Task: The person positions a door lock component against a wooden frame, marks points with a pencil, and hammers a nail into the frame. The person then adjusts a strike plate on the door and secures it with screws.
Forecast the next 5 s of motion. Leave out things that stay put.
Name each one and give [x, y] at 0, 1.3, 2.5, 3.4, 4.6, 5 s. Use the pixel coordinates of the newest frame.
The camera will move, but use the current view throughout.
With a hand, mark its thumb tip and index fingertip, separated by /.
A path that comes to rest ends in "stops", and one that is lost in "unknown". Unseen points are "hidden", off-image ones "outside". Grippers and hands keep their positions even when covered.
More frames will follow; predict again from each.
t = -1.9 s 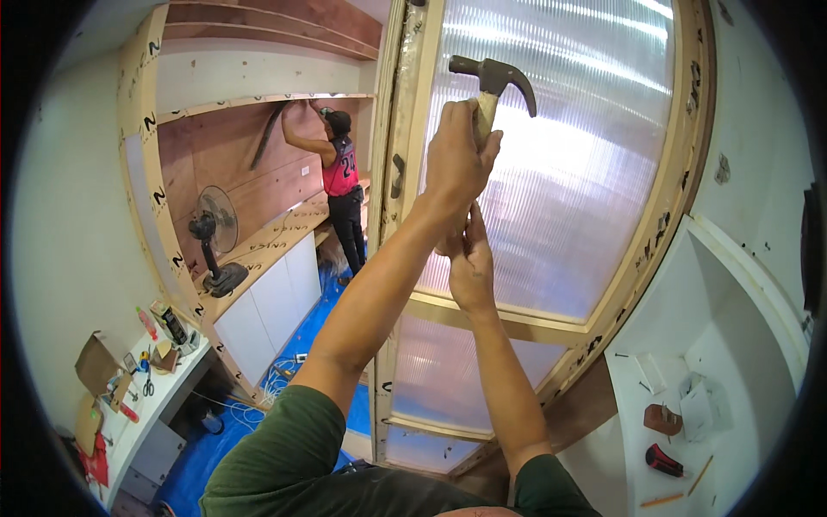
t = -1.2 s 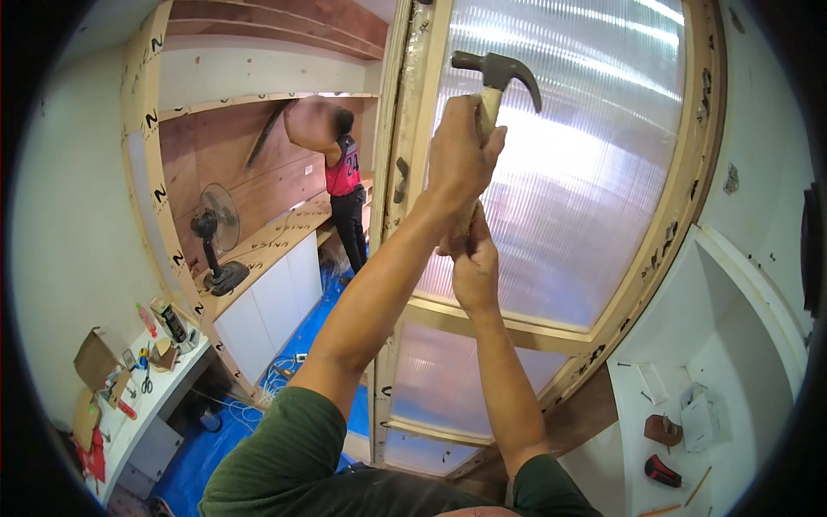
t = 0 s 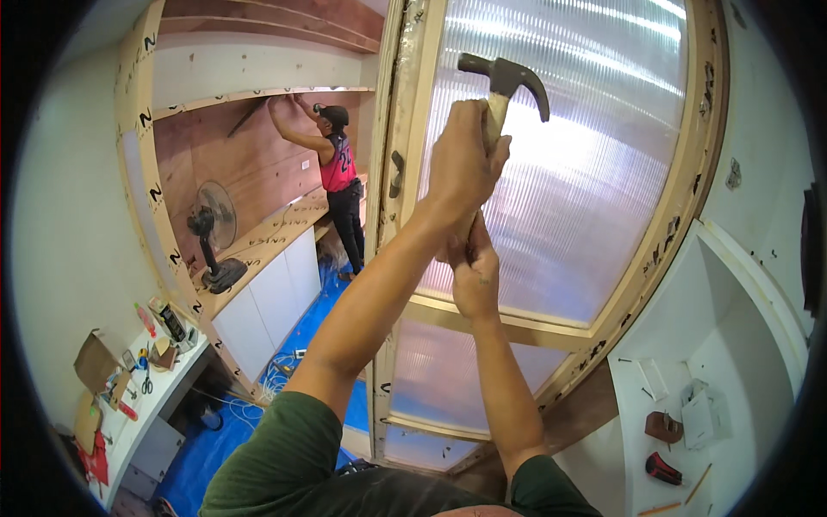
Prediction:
claw hammer with wooden handle: [491, 134] [470, 138] [467, 166] [446, 242] [374, 302] [396, 299]
left hand: [506, 138]/[480, 106] [489, 140]/[461, 111] [485, 176]/[461, 144] [461, 250]/[442, 221] [397, 299]/[390, 291] [422, 304]/[413, 293]
right hand: [451, 230]/[467, 199] [439, 237]/[451, 203] [430, 268]/[449, 232] [413, 335]/[428, 300] [474, 332]/[476, 310] [480, 326]/[477, 310]

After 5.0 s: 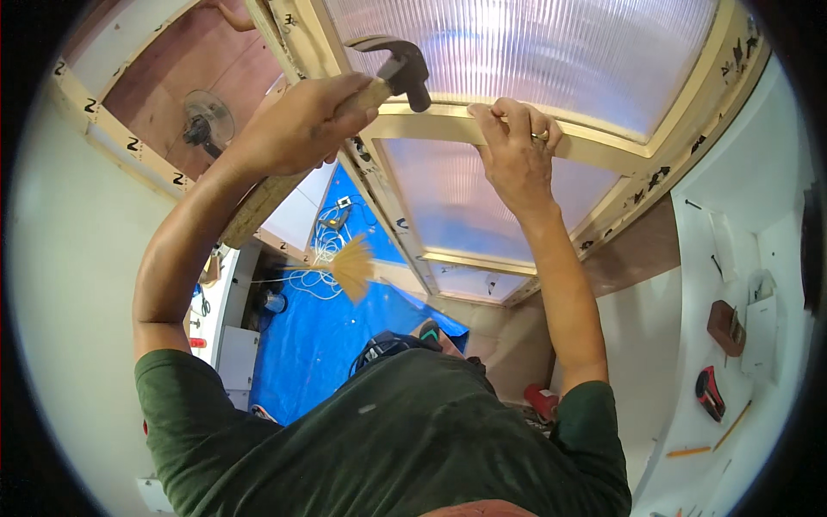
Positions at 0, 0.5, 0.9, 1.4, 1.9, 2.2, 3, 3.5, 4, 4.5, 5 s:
claw hammer with wooden handle: [339, 120] [301, 126] [311, 120] [365, 115] [410, 109] [445, 107] [466, 98] [400, 104] [308, 124] [297, 126] [424, 110]
left hand: [373, 115]/[367, 105] [331, 118]/[331, 107] [342, 112]/[343, 97] [402, 112]/[394, 104] [445, 112]/[433, 103] [475, 114]/[475, 96] [497, 112]/[497, 92] [430, 109]/[422, 101] [339, 120]/[341, 103] [329, 118]/[329, 107] [461, 117]/[456, 95]
right hand: [487, 134]/[474, 111] [481, 138]/[473, 111] [483, 133]/[472, 111] [481, 144]/[477, 114] [520, 152]/[536, 121] [550, 156]/[565, 127] [548, 156]/[564, 126] [556, 156]/[567, 126] [557, 158]/[568, 125] [557, 160]/[568, 126] [575, 165]/[594, 132]

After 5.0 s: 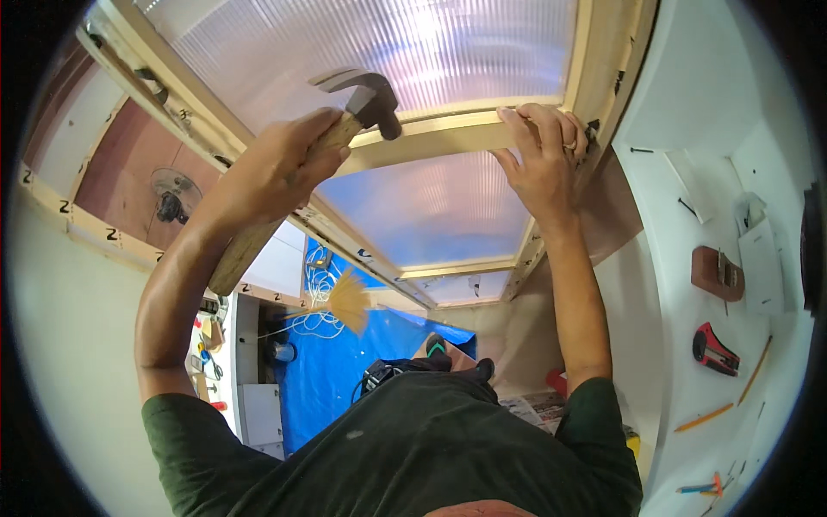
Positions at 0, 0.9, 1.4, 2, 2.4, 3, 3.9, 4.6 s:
claw hammer with wooden handle: [314, 155] [419, 106] [473, 90] [479, 114] [523, 171] [549, 153] [564, 86] [573, 42]
left hand: [346, 151]/[344, 128] [454, 114]/[454, 100] [505, 102]/[499, 94] [512, 111]/[513, 96] [533, 147]/[537, 138] [556, 135]/[557, 116] [571, 67]/[560, 38] [578, 18]/outside
right hand: [499, 151]/[503, 112] [510, 147]/[525, 112] [527, 146]/[571, 106] [528, 145]/[573, 115] [596, 116]/[612, 97] [617, 80]/[640, 60] [634, 85]/[656, 53] [636, 88]/[656, 54]

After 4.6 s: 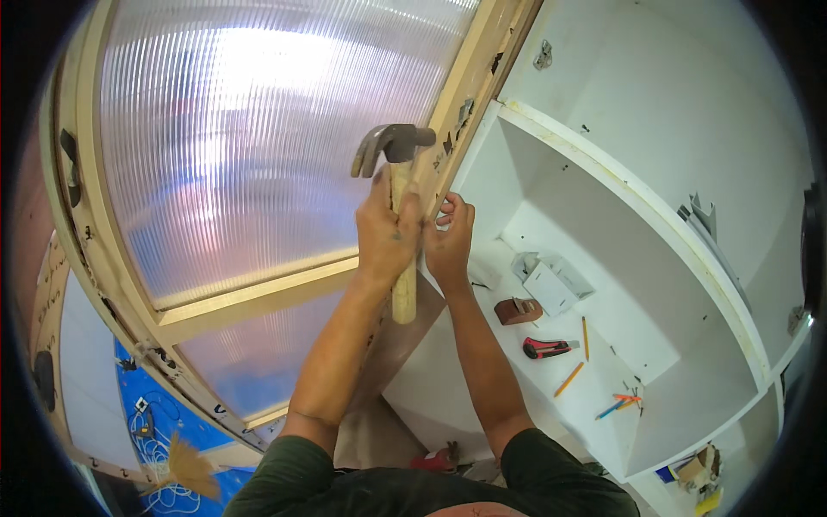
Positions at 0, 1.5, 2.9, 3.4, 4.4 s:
claw hammer with wooden handle: [402, 207] [435, 95] [454, 29] [468, 0] outside
left hand: [410, 191]/[398, 170] [451, 67]/[441, 59] outside/[465, 1] outside outside

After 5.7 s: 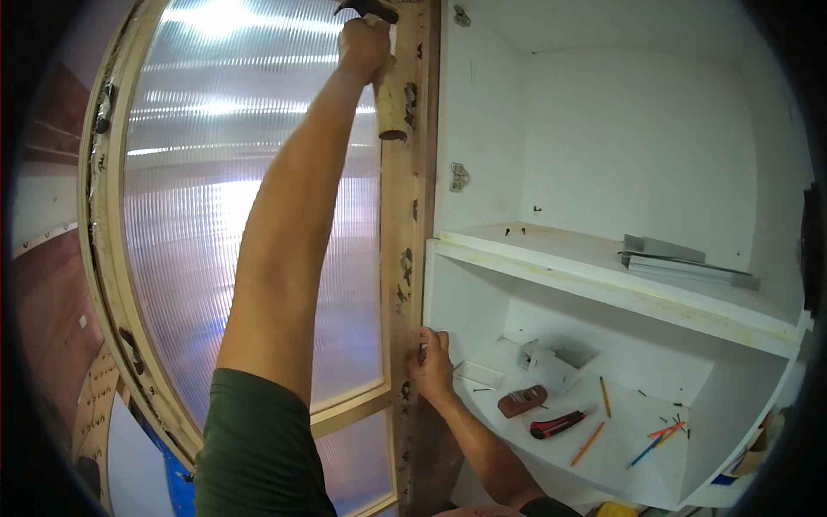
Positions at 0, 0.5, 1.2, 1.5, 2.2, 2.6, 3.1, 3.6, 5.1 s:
claw hammer with wooden handle: [382, 58] [347, 63] [322, 9] [322, 19] [337, 6] [327, 15] [316, 6] [310, 9] outside
left hand: [383, 24]/[376, 32] [374, 23]/[359, 16] [351, 26]/[342, 2] [352, 38]/[345, 14] [353, 20]/[342, 3] [351, 27]/[341, 8] [344, 21]/[331, 2] [337, 21]/[322, 4] [308, 14]/[278, 3]

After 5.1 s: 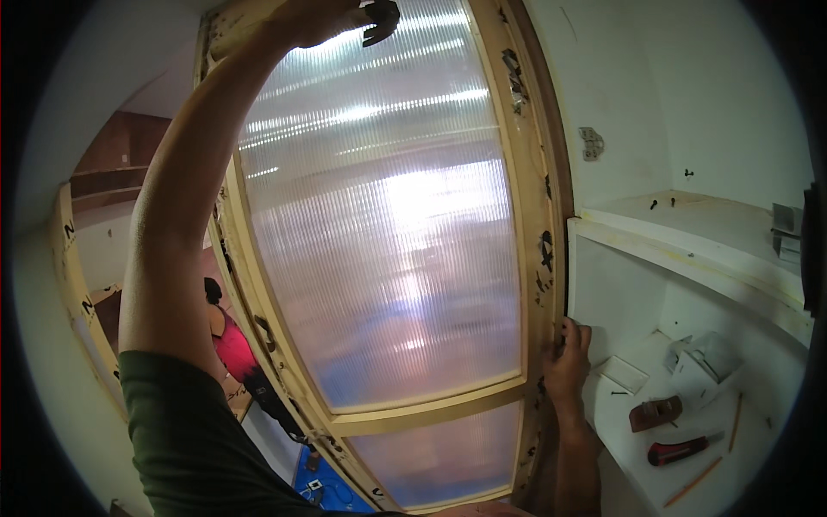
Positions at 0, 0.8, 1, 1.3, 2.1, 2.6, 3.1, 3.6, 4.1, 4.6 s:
claw hammer with wooden handle: [331, 19] [293, 32] [287, 34] [276, 33] [258, 43] [248, 45] [228, 51] [213, 59] [196, 65] [195, 69]
left hand: [375, 18]/[345, 18] [337, 20]/[312, 27] [331, 24]/[305, 32] [321, 23]/[297, 32] [300, 32]/[280, 33] [286, 35]/[267, 40] [269, 44]/[252, 41] [251, 51]/[237, 47] [232, 59]/[216, 57] [229, 59]/[213, 58]

